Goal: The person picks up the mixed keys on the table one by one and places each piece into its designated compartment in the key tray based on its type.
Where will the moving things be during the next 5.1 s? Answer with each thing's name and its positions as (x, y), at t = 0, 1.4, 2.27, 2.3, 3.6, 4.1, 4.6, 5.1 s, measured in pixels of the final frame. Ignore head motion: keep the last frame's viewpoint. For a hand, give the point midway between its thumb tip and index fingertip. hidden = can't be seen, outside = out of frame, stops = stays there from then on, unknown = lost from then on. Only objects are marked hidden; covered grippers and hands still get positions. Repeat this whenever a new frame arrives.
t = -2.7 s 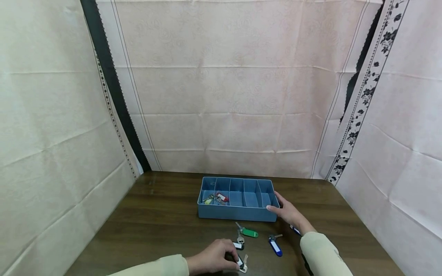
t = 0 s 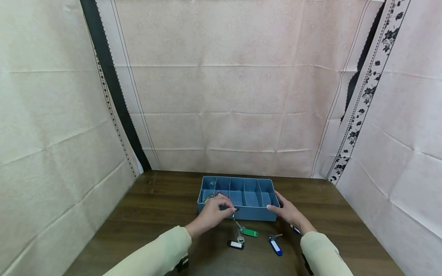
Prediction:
key with black tag: (234, 214) (238, 183) (231, 200) stops
left hand: (234, 211) (238, 178) (237, 177) (237, 178) (240, 183) (240, 191) (239, 197) (240, 208)

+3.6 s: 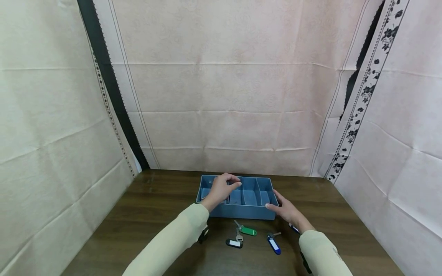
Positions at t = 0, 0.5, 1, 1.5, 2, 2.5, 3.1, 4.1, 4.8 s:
key with black tag: (235, 242) (235, 242) (235, 242) (235, 242) (235, 242) (235, 242) (237, 242) (241, 249) (245, 247)
left hand: (239, 183) (239, 190) (238, 196) (239, 207) (237, 218) (237, 231) (239, 239) (240, 243) (242, 238)

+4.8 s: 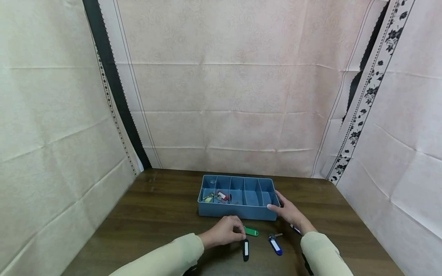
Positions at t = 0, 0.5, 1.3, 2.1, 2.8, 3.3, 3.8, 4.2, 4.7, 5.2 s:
key with black tag: (246, 247) (244, 235) (241, 216) (240, 193) (237, 186) (237, 202) stops
left hand: (243, 238) (243, 230) (240, 208) (238, 186) (236, 178) (231, 180) (221, 185) (213, 191) (210, 193) (208, 193)

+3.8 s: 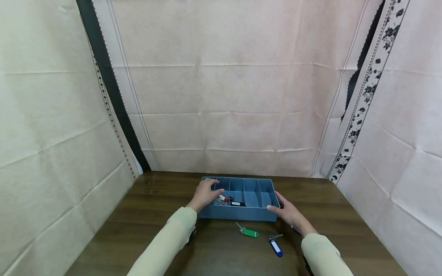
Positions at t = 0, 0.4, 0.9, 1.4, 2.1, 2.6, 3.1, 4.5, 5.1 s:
left hand: (220, 186) (212, 192) (209, 195) stops

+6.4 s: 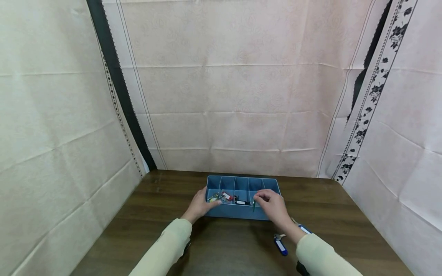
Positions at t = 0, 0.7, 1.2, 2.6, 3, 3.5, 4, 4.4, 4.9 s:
key with green tag: (254, 204) (260, 193) (260, 189) (258, 203) stops
right hand: (253, 198) (258, 185) (259, 181) (275, 185) (285, 189) (293, 198) (299, 212) (298, 223) (297, 226)

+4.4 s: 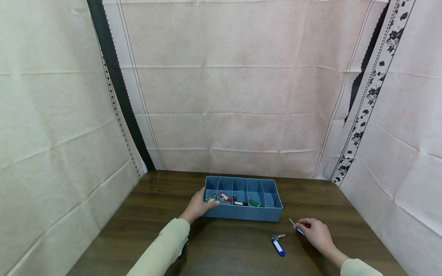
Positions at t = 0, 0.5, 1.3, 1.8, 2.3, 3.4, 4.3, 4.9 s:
key with blue tag: (298, 229) (296, 226) (295, 225) (295, 219) (296, 211) (286, 191) (273, 185) (268, 205)
right hand: (296, 224) (295, 227) (296, 226) (296, 214) (296, 206) (289, 185) (275, 177) (276, 179)

